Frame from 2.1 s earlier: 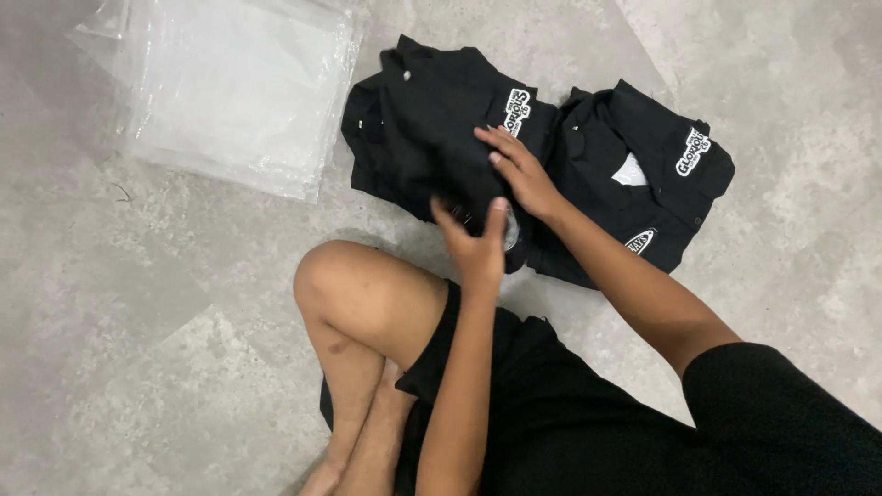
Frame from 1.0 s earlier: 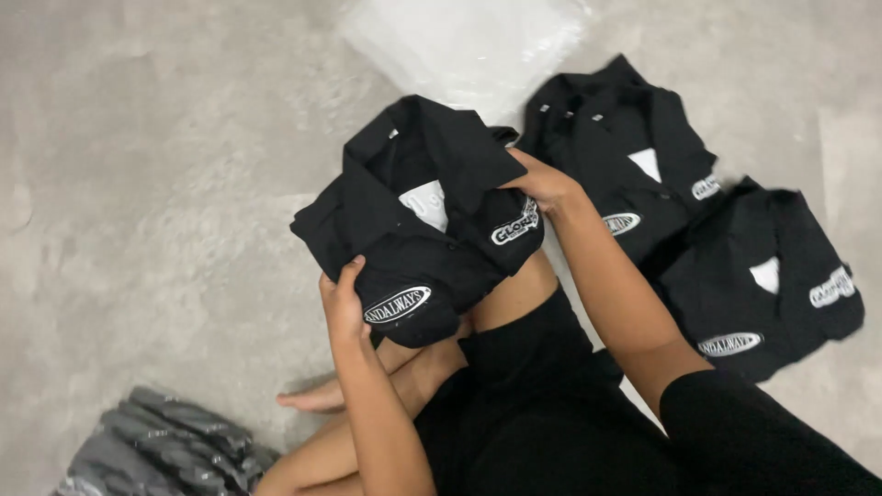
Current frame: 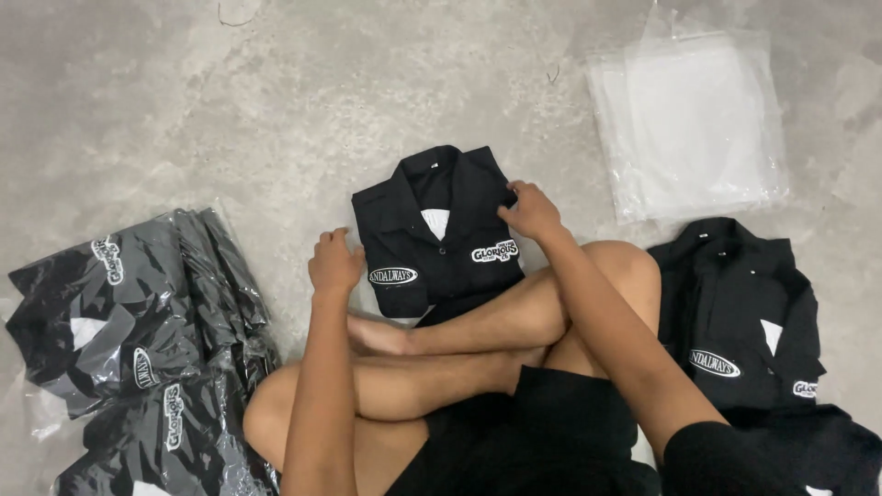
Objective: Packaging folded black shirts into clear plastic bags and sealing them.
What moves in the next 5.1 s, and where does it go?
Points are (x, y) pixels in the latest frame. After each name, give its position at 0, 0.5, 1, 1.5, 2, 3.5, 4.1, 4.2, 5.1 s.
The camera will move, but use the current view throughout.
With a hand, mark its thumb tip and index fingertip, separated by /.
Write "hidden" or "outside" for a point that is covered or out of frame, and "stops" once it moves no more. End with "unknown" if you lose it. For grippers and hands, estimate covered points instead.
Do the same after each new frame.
left hand: (362, 247)/(348, 236) (382, 204)/(371, 197) (369, 205)/(353, 201) (425, 213)/(393, 168) (406, 218)/(409, 204) (383, 207)/(343, 195) (358, 221)/(353, 222) (360, 222)/(358, 225) (410, 203)/(384, 183)
right hand: (496, 213)/(507, 191) (461, 190)/(464, 169) (492, 186)/(495, 172) (477, 195)/(481, 190) (498, 188)/(506, 165) (500, 168)/(464, 168) (484, 182)/(488, 164) (483, 179)/(491, 171) (443, 200)/(450, 166)

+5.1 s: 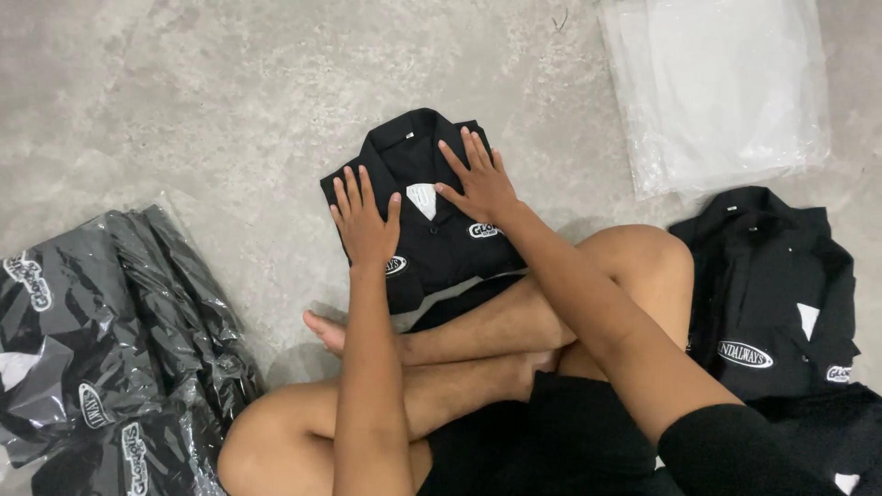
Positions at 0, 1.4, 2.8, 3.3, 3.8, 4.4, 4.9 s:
clear plastic bag: (719, 88) (719, 88) (719, 88) (719, 88) (719, 88) (728, 66) (746, 68)
left hand: (395, 193)/(361, 168) (352, 250)/(344, 250) (383, 256)/(361, 245) (441, 214)/(435, 198) (750, 103)/(758, 98) (684, 146)/(684, 144) (684, 134)/(684, 122)
right hand: (434, 185)/(440, 143) (499, 199)/(508, 193) (492, 217)/(513, 193) (493, 192)/(498, 172) (683, 143)/(683, 130) (732, 178)/(726, 178) (720, 138)/(715, 142)

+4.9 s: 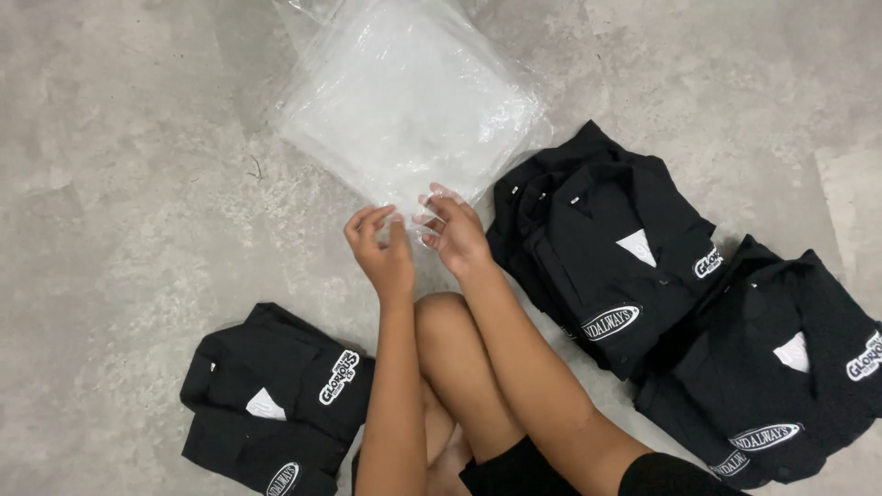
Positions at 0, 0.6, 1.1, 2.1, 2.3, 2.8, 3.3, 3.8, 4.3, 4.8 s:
folded black shirt with white logos: (273, 402) (273, 402) (273, 402) (273, 402) (273, 402) (273, 402) (273, 402) (273, 402) (290, 399) (293, 303)
clear plastic bag: (411, 110) (354, 192) (255, 239) (280, 368) (282, 367) (272, 361) (268, 368) (229, 429) (232, 426) (202, 446)
left hand: (396, 221)/(388, 212) (300, 331)/(314, 335) (270, 412)/(274, 408) outside/(295, 488) outside/(289, 492) outside/(279, 491) outside (258, 491)/(216, 490) (252, 495)/(212, 495) (259, 487)/(220, 487)
right hand: (429, 195)/(433, 195) (324, 307)/(332, 299) (353, 272)/(370, 260) (290, 447)/(288, 449) (287, 447)/(285, 450) (275, 446)/(273, 446) (301, 370)/(286, 337) (310, 392)/(304, 344) (300, 393)/(310, 356) (335, 311)/(362, 271)

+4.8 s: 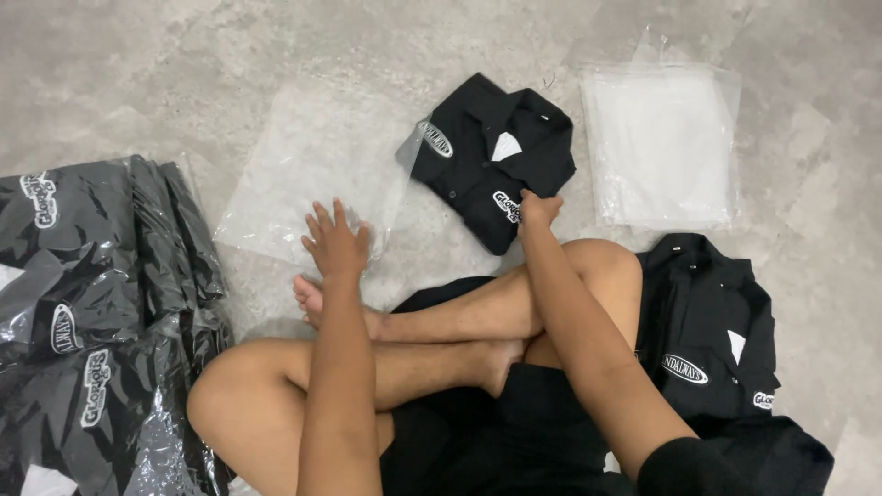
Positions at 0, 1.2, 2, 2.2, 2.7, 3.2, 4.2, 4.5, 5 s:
folded black shirt with white logos: (493, 160) (514, 194) (506, 196) (516, 201) (531, 200) (538, 195) (512, 192) (503, 193) (482, 191)
clear plastic bag: (324, 176) (342, 181) (338, 183) (338, 183) (338, 183) (341, 189) (380, 178) (395, 170) (398, 168)
left hand: (362, 230)/(335, 204) (444, 238)/(437, 248) (482, 239)/(476, 251) (480, 227)/(478, 245) (457, 214)/(471, 224) (410, 230)/(404, 220) (434, 222)/(439, 211) (454, 226)/(460, 218) (480, 233)/(478, 219)
right hand: (521, 188)/(555, 187) (479, 158)/(478, 138) (473, 162)/(469, 149) (487, 192)/(477, 166) (487, 236)/(481, 193) (504, 210)/(497, 178) (470, 213)/(461, 181) (454, 212)/(451, 177) (459, 197)/(470, 139)

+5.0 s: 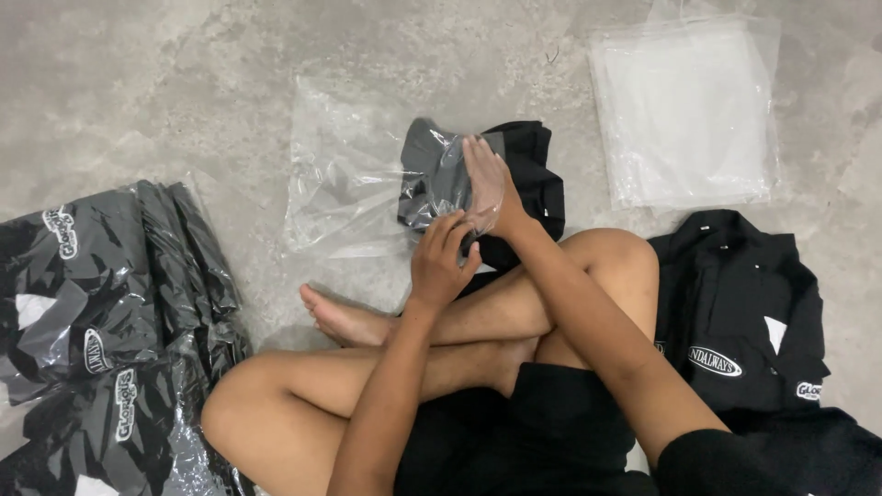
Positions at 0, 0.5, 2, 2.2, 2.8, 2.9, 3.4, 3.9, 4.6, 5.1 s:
folded black shirt with white logos: (480, 190) (467, 187) (429, 211) (426, 214) (434, 220) stops
clear plastic bag: (389, 176) (384, 176) (394, 142) (390, 144) (409, 159) stops
left hand: (475, 240)/(472, 225) (418, 234)/(423, 274) (352, 213)/(352, 217) (352, 213)/(354, 218) (377, 234)/(375, 242) (378, 233)/(373, 240) (394, 230)/(375, 240) (396, 230)/(379, 239) (399, 228)/(372, 239) (380, 228)/(370, 240)
right hand: (454, 201)/(459, 140) (479, 213)/(519, 157) (504, 154)/(511, 155) (484, 157)/(483, 156) (504, 206)/(509, 201) (495, 189)/(504, 185) (471, 194)/(491, 180) (472, 216)/(498, 166) (498, 222)/(499, 217) (487, 182)/(495, 176)

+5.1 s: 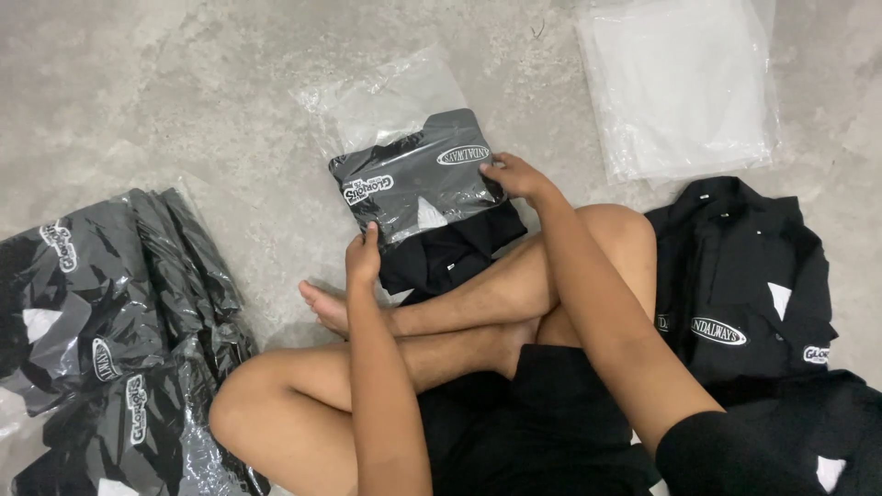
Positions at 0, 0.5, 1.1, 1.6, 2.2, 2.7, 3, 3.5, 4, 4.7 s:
folded black shirt with white logos: (426, 203) (425, 209) (428, 183) (425, 173) (418, 158) (395, 154) (388, 161) stops
clear plastic bag: (402, 146) (405, 153) (401, 139) (394, 148) (388, 134) (370, 127) (370, 133) (378, 134) (384, 133) (372, 140)
left hand: (373, 221)/(365, 234) (376, 226)/(373, 237) (371, 206)/(392, 219) (407, 226)/(415, 231) (473, 183)/(459, 155) (445, 175)/(434, 158) (443, 163)/(438, 164) (453, 166)/(453, 166) (357, 199)/(332, 202) (353, 221)/(363, 225)
right hand: (477, 167)/(486, 160) (464, 182)/(471, 179) (501, 142)/(481, 160) (514, 166)/(466, 169) (483, 174)/(469, 178) (426, 191)/(438, 180) (408, 213)/(427, 191) (412, 197)/(426, 189) (431, 182)/(435, 184) (433, 190)/(427, 191)

